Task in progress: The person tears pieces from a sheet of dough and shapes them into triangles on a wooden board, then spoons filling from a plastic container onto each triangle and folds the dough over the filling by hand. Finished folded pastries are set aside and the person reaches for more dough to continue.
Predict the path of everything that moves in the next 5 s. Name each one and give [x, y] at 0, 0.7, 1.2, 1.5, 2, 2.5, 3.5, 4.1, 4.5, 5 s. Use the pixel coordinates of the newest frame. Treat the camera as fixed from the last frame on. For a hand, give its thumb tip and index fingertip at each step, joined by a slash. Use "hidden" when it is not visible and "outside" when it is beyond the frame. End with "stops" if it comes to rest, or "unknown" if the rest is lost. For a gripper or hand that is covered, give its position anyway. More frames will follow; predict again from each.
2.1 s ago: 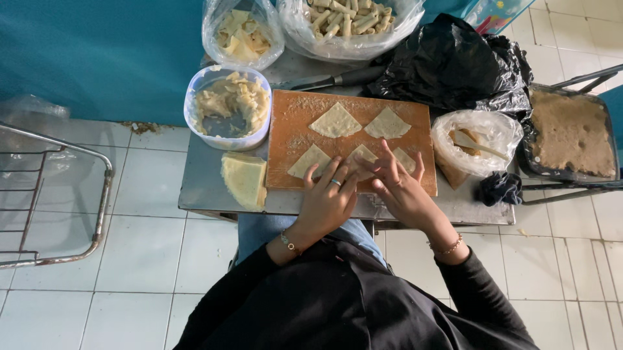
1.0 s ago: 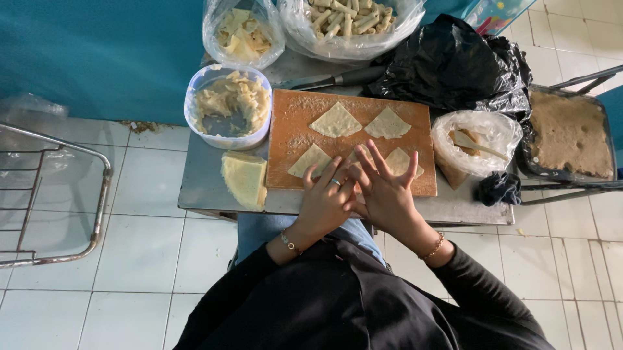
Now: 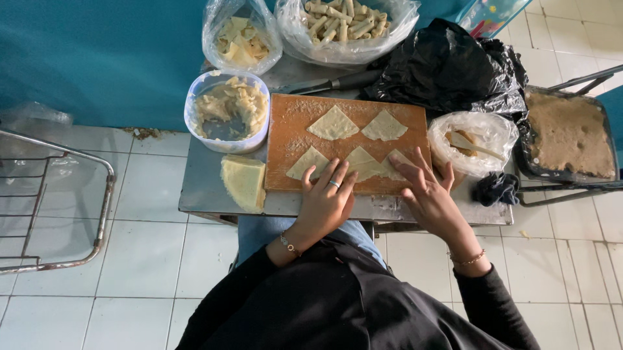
left hand: [350, 193]/[354, 173] [352, 193]/[356, 173] [350, 191]/[355, 170] [351, 189]/[355, 169] [353, 191]/[356, 169] [356, 189]/[357, 167] [361, 192]/[359, 168] stops
right hand: [401, 188]/[401, 165] [374, 195]/[387, 168] [371, 204]/[393, 172] [383, 194]/[411, 163] [383, 190]/[400, 172] [403, 162]/[425, 143] [310, 106]/[311, 75] [306, 129]/[285, 116] [315, 131]/[298, 119] [290, 85]/[290, 73]

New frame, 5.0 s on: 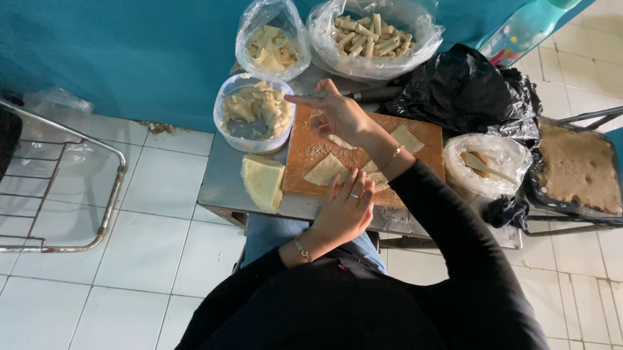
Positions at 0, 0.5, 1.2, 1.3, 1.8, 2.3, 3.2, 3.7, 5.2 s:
pale plastic spoon: [488, 168] [488, 168] [488, 168] [488, 168] [488, 168] [488, 168] [493, 180] [507, 179] [409, 177]
left hand: [369, 206]/[369, 182] [370, 206]/[370, 181] [369, 206]/[370, 182] [369, 206]/[370, 181] [365, 204]/[368, 179] [364, 204]/[365, 180] [365, 205]/[364, 180] [361, 200]/[360, 178] [347, 190]/[372, 173]
right hand: [311, 96]/[312, 85] [333, 96]/[336, 91] [372, 104]/[359, 104] [376, 109]/[364, 107] [475, 171]/[486, 169] [471, 196]/[488, 194] [484, 181]/[489, 183] [525, 183]/[521, 186] [422, 178]/[421, 181]

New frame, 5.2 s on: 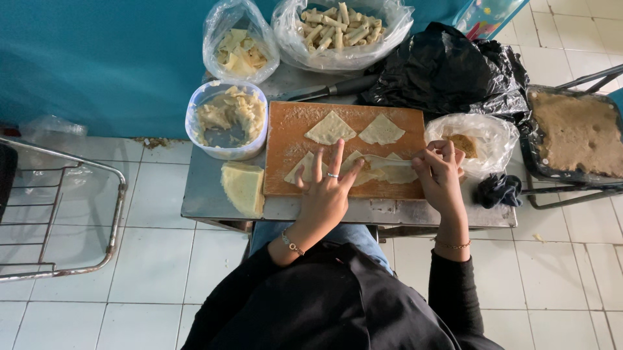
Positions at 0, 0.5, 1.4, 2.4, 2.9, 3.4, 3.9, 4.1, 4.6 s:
pale plastic spoon: [391, 162] [391, 163] [337, 167] [347, 152] [361, 121] [361, 117] [373, 114] [401, 115] [402, 130]
left hand: [337, 182]/[361, 162] [336, 183]/[357, 164] [290, 186]/[310, 163] [289, 178]/[311, 160] [319, 132]/[342, 121] [315, 132]/[340, 119] [319, 134]/[340, 123] [330, 141]/[349, 126] [325, 155]/[325, 152]
right hand: [413, 161]/[413, 164] [413, 161]/[413, 164] [362, 165]/[362, 166] [375, 148]/[373, 154] [380, 112]/[382, 110] [377, 106]/[378, 104] [394, 102]/[396, 98] [426, 108]/[427, 108] [429, 140]/[431, 140]

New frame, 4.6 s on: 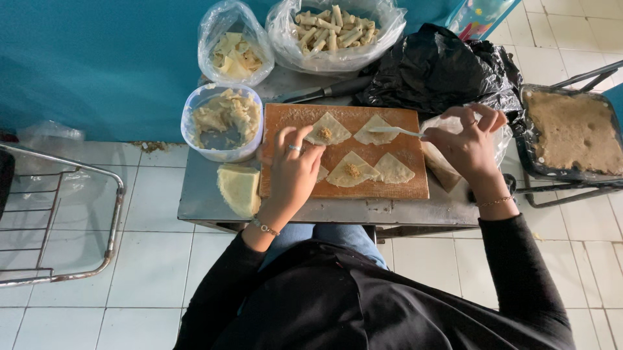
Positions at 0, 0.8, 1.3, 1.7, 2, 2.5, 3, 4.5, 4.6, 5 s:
pale plastic spoon: [398, 130] [403, 128] [475, 118] [469, 146] [473, 147] [445, 150] [425, 155] [477, 150] stops
left hand: [322, 156]/[322, 153] [332, 189]/[331, 184] [332, 189]/[330, 184] [331, 188]/[329, 184] [333, 188]/[331, 183] [374, 183]/[383, 165] [377, 180]/[396, 162] [289, 179]/[279, 174] [289, 180]/[280, 175] [291, 178]/[289, 174]
right hand: [426, 140]/[428, 140] [433, 137]/[435, 140] [506, 138]/[511, 135] [493, 144]/[494, 149] [499, 143]/[496, 149] [470, 144]/[468, 146] [449, 149]/[449, 148] [361, 172]/[365, 164] [342, 175]/[347, 166] [323, 175]/[327, 173]

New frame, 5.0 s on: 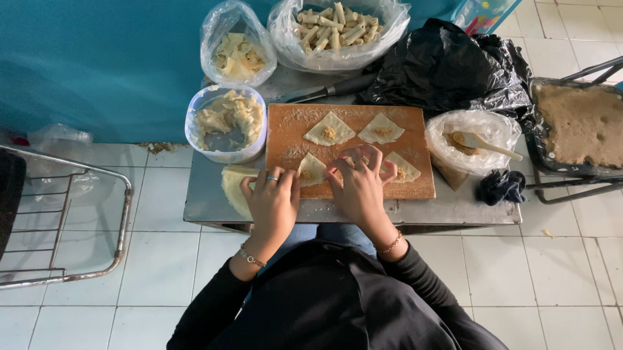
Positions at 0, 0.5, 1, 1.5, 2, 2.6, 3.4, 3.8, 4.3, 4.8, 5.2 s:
left hand: [295, 180]/[293, 175] [300, 179]/[300, 168] [307, 178]/[312, 160] [310, 181]/[310, 174] [308, 187]/[311, 174] [313, 183]/[307, 174] [308, 176]/[306, 170] [309, 175]/[305, 168] [310, 176]/[308, 169] [308, 172]/[306, 169] [299, 177]/[304, 164]
right hand: [328, 175]/[331, 174] [324, 176]/[327, 166] [322, 178]/[326, 151] [324, 180]/[322, 157] [325, 185]/[323, 157] [319, 178]/[322, 153] [319, 176]/[317, 167] [322, 177]/[315, 163] [317, 173]/[314, 169] stops

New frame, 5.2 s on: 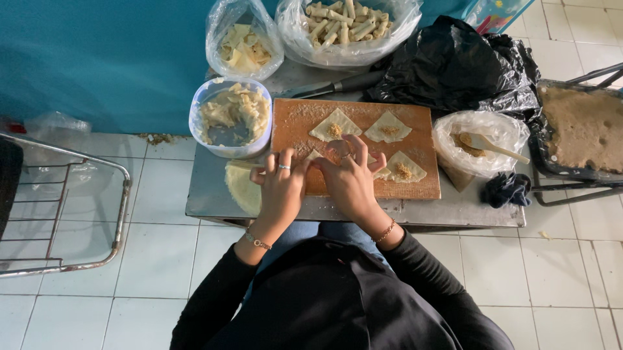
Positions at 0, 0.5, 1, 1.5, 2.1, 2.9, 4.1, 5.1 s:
triangular dough wrapper: [312, 158] [314, 157] [312, 150] [310, 149] [306, 147] hidden hidden hidden
left hand: [302, 173]/[307, 160] [299, 175]/[308, 155] [301, 170]/[307, 145] [310, 175]/[305, 145] [296, 178]/[308, 157] [324, 175]/[327, 162] [360, 165]/[362, 153] [359, 175]/[369, 163]
right hand: [321, 168]/[317, 164] [322, 170]/[317, 161] [323, 172]/[318, 156] [323, 170]/[318, 148] [315, 146]/[314, 142] [383, 129]/[390, 100] [375, 170]/[381, 155] [376, 170]/[388, 146]

